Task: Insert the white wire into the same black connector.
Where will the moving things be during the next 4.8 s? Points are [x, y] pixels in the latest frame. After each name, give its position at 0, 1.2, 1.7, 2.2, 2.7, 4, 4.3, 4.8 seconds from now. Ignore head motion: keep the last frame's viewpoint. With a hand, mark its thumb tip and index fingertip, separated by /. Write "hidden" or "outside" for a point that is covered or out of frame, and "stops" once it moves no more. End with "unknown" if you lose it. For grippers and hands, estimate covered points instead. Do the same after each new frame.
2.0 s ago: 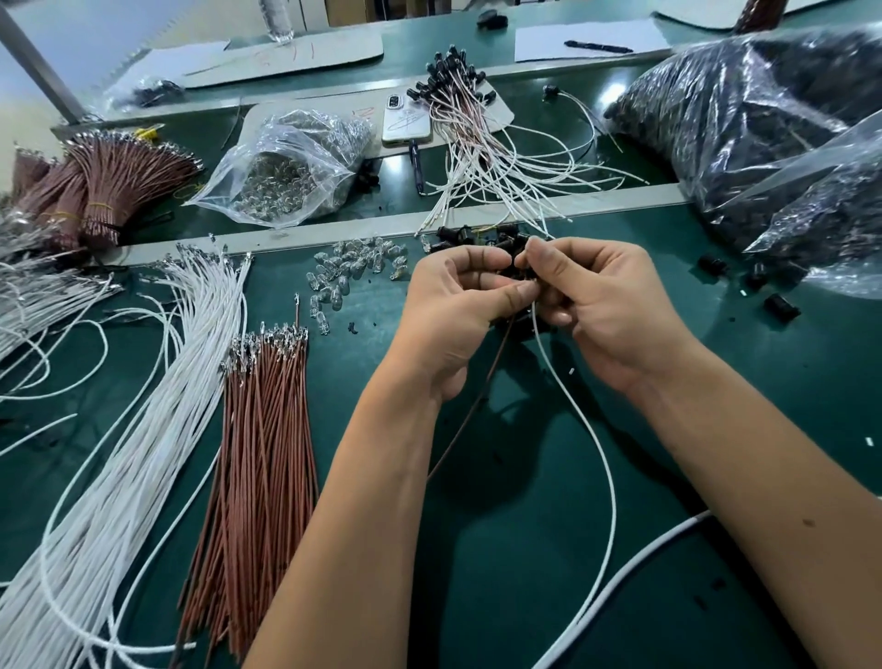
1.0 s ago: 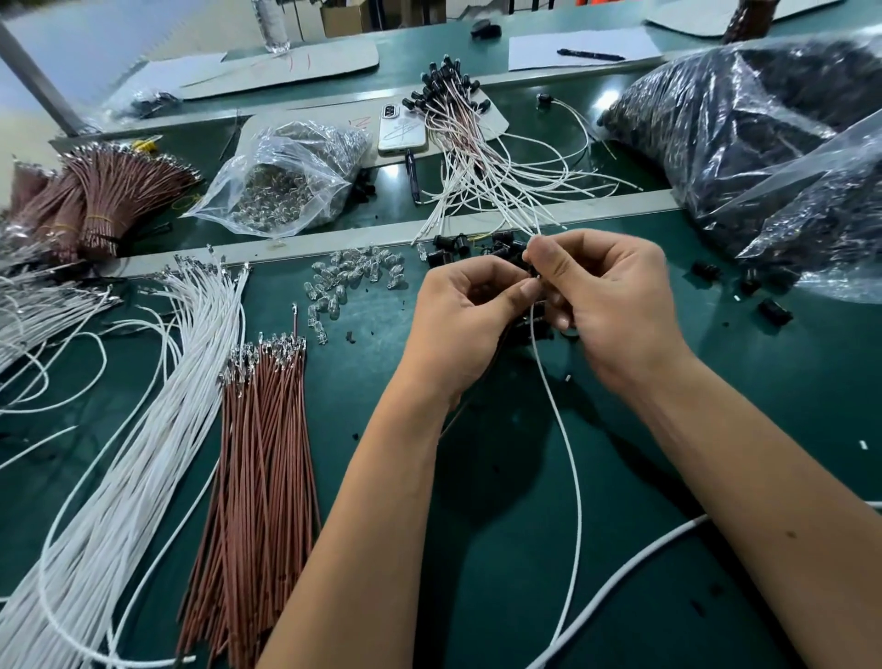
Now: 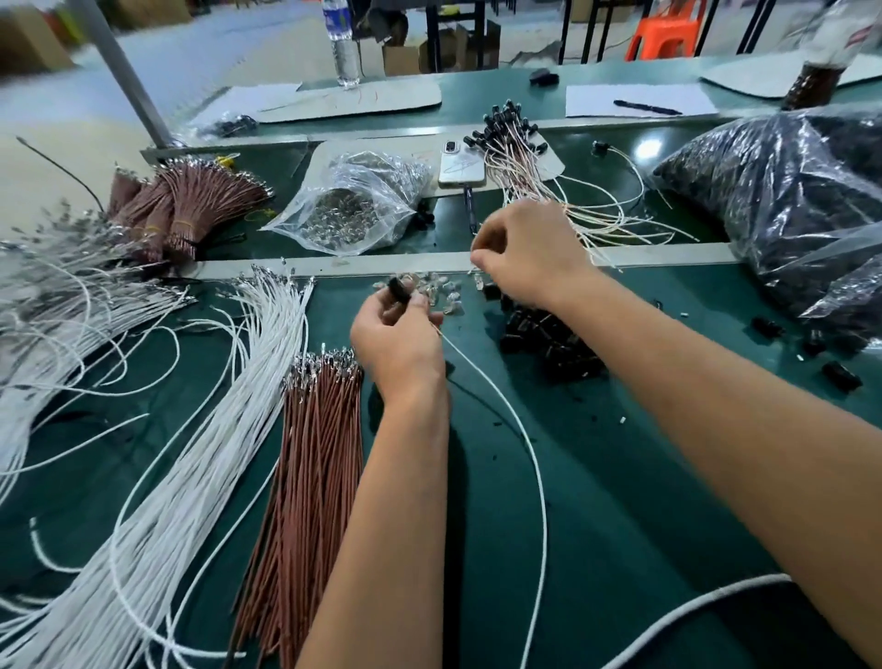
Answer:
black plastic connector: [398, 290] [553, 288] [563, 298] [565, 307] [567, 313] [576, 320] [572, 324] [572, 303]
thin white wire: [533, 459] [570, 469] [581, 478] [585, 489] [527, 507] [504, 515] [503, 514] [519, 506]
thin brown wire: hidden hidden hidden [407, 426] [392, 446] [392, 446] [391, 441] [407, 441]
small clear bulb: [477, 273] [592, 278] [599, 292] [580, 303] [583, 309] [588, 319] [584, 322] hidden
left hand: [420, 299]/[417, 286] [558, 313]/[563, 270] [569, 321]/[551, 287] [565, 328]/[555, 313] [563, 332]/[565, 305] [567, 338]/[563, 317] [567, 341]/[562, 324] [568, 321]/[565, 306]
right hand: [474, 250]/[474, 251] [602, 281]/[597, 264] [611, 283]/[602, 272] [596, 299]/[591, 297] [595, 312]/[591, 308] [589, 322]/[591, 324] [584, 324]/[588, 329] [587, 299]/[580, 296]

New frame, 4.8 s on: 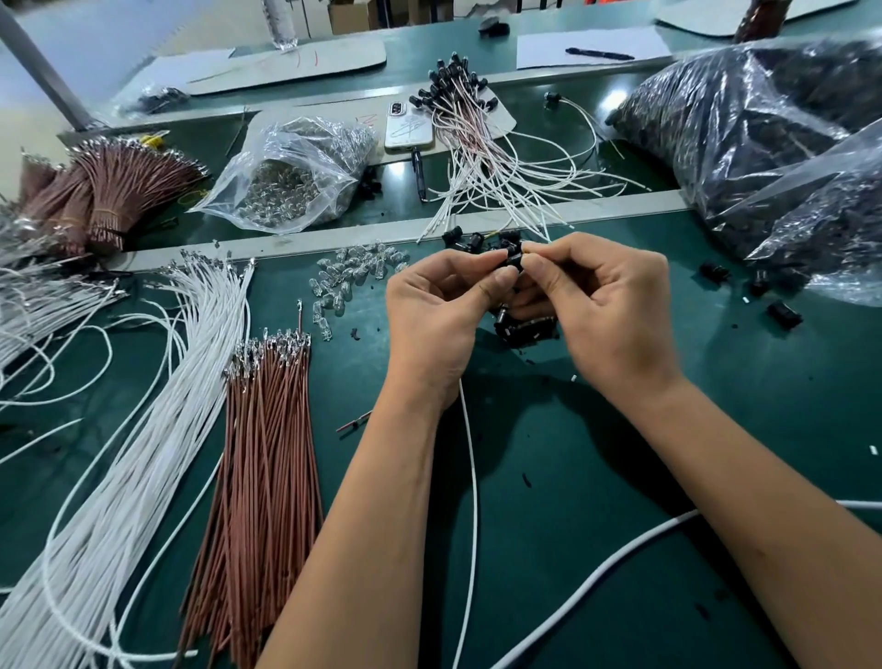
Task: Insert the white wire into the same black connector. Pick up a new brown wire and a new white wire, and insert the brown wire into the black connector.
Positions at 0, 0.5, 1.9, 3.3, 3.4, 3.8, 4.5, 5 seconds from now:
black plastic connector: [513, 262] [476, 196] [468, 71] hidden hidden hidden hidden hidden
thin white wire: [473, 473] [493, 426] [504, 178] hidden hidden hidden hidden hidden
thin brown wire: [354, 421] hidden [467, 134] hidden hidden hidden hidden hidden
thin brown wire: hidden hidden hidden [286, 401] [280, 357] [396, 209] [534, 207] [640, 205]
left hand: [511, 282]/[505, 266] [487, 217]/[471, 221] [469, 149]/[464, 159] [250, 229]/[236, 245] [269, 229]/[255, 239] [375, 230]/[369, 232] [496, 232]/[491, 233] [504, 290]/[497, 265]
right hand: [527, 257]/[520, 254] [497, 257]/[484, 278] [475, 97]/[467, 98] [283, 316]/[310, 335] [277, 293]/[298, 309] [427, 141]/[425, 158] [503, 297]/[520, 320] [547, 258]/[555, 236]

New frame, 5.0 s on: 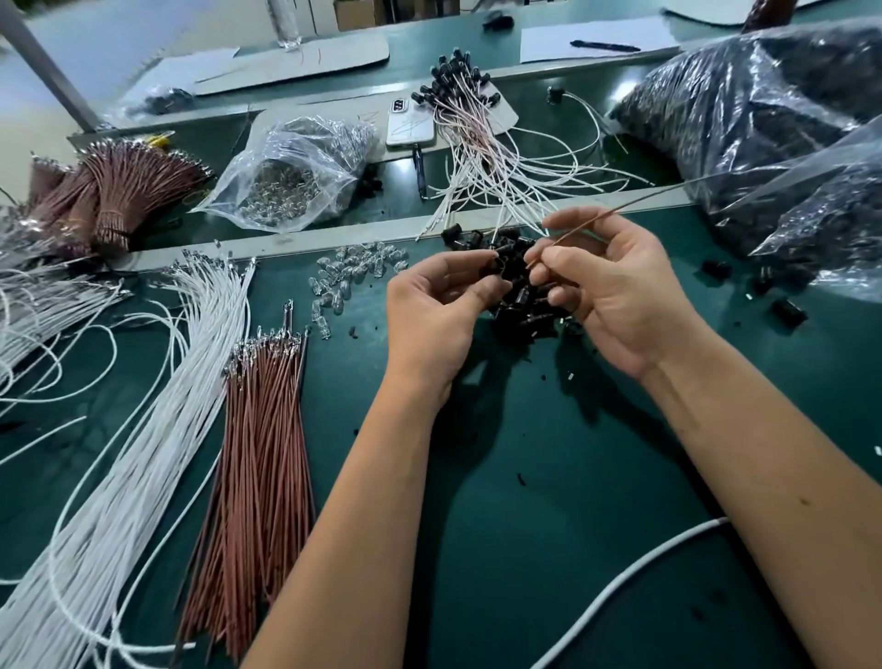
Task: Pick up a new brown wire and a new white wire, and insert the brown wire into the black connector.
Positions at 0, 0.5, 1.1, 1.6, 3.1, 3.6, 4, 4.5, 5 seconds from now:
thin brown wire: [637, 201] [665, 213] [654, 242] [645, 231] [419, 249] [419, 259] [485, 290] [475, 277] [489, 322]
black plastic connector: [496, 269] [498, 276] [516, 262] [517, 265] [489, 257] [400, 243] [473, 245] [461, 239] [477, 247]
left hand: [501, 288]/[494, 263] [507, 292]/[497, 272] [510, 282]/[500, 261] [519, 286]/[501, 264] [496, 264]/[482, 257] [400, 235]/[388, 234] [464, 251]/[473, 234] [454, 243]/[469, 227] [467, 253]/[473, 237]
right hand: [544, 256]/[551, 234] [536, 255]/[535, 254] [532, 259]/[526, 257] [541, 247]/[521, 251] [504, 269]/[501, 274] [481, 317]/[492, 324] [481, 289]/[483, 306] [477, 303]/[482, 324] [478, 290]/[482, 307]

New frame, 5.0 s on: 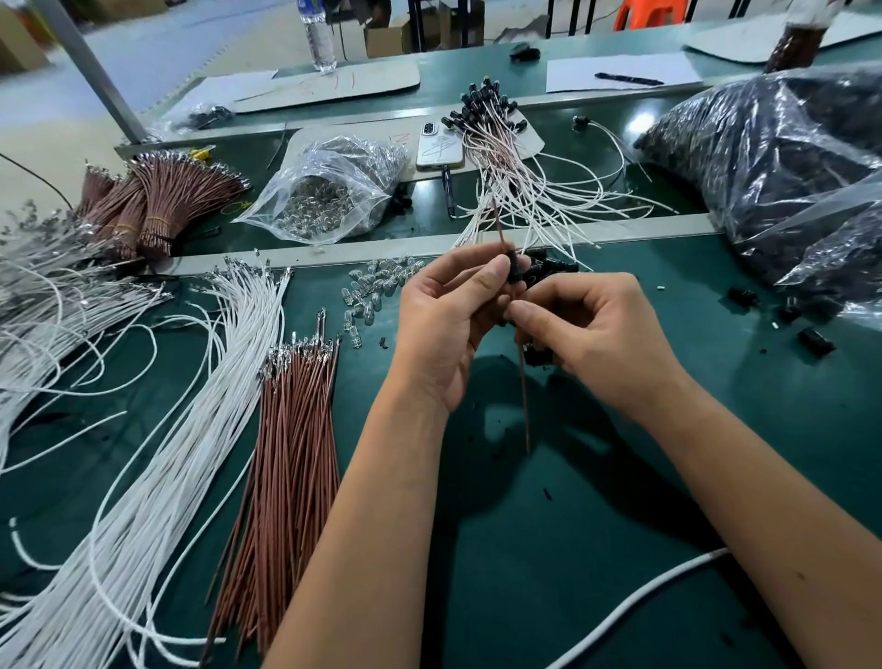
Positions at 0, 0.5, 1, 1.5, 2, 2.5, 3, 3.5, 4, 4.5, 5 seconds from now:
thin brown wire: [520, 338] [528, 343] [530, 350] [551, 374] [563, 368] [570, 377] [583, 376] [580, 393] [572, 380] stops
black plastic connector: [511, 266] [523, 268] [509, 264] [507, 249] [507, 251] [522, 251] [535, 255] [527, 250] [530, 260] [539, 268] [542, 275]
left hand: [501, 271]/[508, 256] [521, 284]/[519, 264] [506, 272]/[501, 253] [509, 272]/[506, 252] [506, 271]/[502, 250] [528, 282]/[518, 247] [540, 295]/[530, 260] [490, 266]/[513, 251] [537, 293]/[529, 263] [545, 304]/[542, 269] [550, 308]/[550, 272]
right hand: [511, 307]/[513, 324] [519, 311]/[516, 325] [512, 316]/[510, 332] [515, 319]/[524, 332] [523, 318]/[527, 325] [519, 305]/[518, 304] [527, 290]/[528, 288] [529, 301]/[537, 321] [519, 297]/[520, 295] [524, 292]/[527, 286] [523, 291]/[528, 295]

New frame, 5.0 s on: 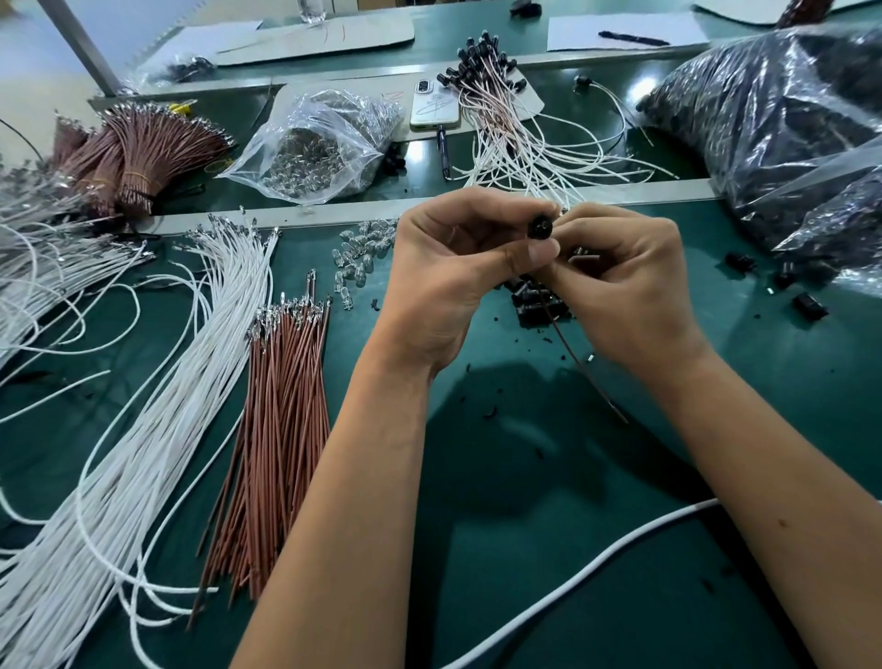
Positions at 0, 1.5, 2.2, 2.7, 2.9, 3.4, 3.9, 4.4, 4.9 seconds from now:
thin brown wire: [564, 341] [583, 345] [567, 365] [582, 369] [588, 370] [604, 374] [605, 373] [574, 347] hidden
black plastic connector: [540, 228] [522, 208] [509, 221] [510, 218] [514, 215] [549, 223] [552, 218] [510, 197] [511, 218]
left hand: [547, 264]/[548, 223] [531, 240]/[529, 208] [520, 242]/[522, 236] [524, 236]/[520, 229] [524, 238]/[520, 226] [554, 258]/[537, 198] [559, 254]/[554, 205] [530, 219]/[519, 206] [528, 231]/[520, 222]
right hand: [520, 248]/[525, 252] [523, 249]/[529, 263] [513, 259]/[522, 291] [518, 260]/[521, 284] [518, 260]/[522, 282] [556, 232]/[553, 254] [544, 233]/[552, 258] [528, 237]/[533, 253] [534, 240]/[528, 254]

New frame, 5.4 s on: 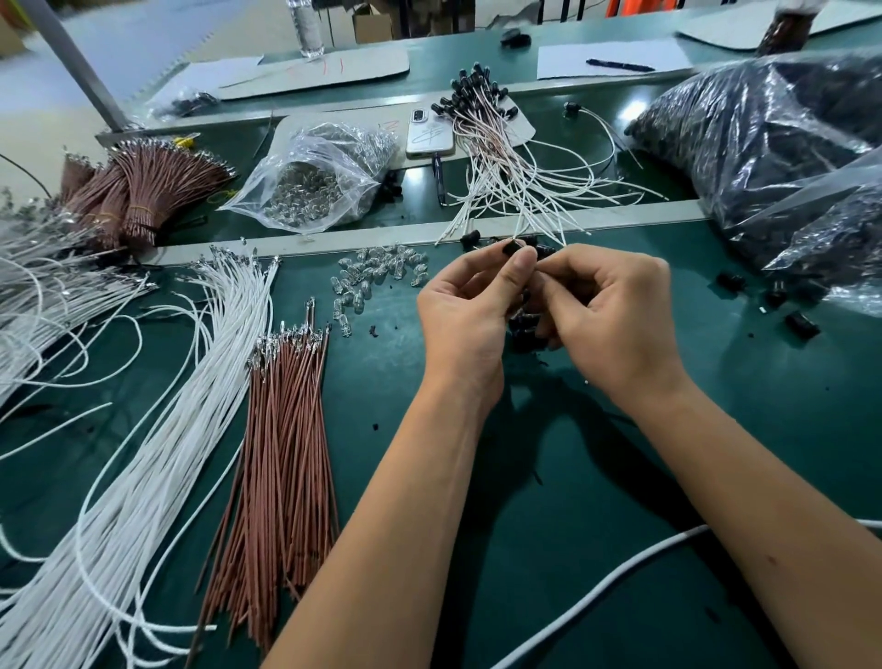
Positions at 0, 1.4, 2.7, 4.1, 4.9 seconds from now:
thin brown wire: hidden [553, 351] [554, 386] [574, 369] [575, 372]
black plastic connector: [514, 250] [531, 248] [509, 252] [540, 258] [540, 262]
left hand: [531, 265]/[520, 255] [484, 256]/[494, 230] [503, 263]/[521, 261] [542, 289]/[531, 229] [545, 293]/[545, 265]
right hand: [529, 269]/[527, 287] [515, 283]/[524, 283] [513, 292]/[514, 292] [524, 279]/[531, 268] [524, 277]/[529, 285]

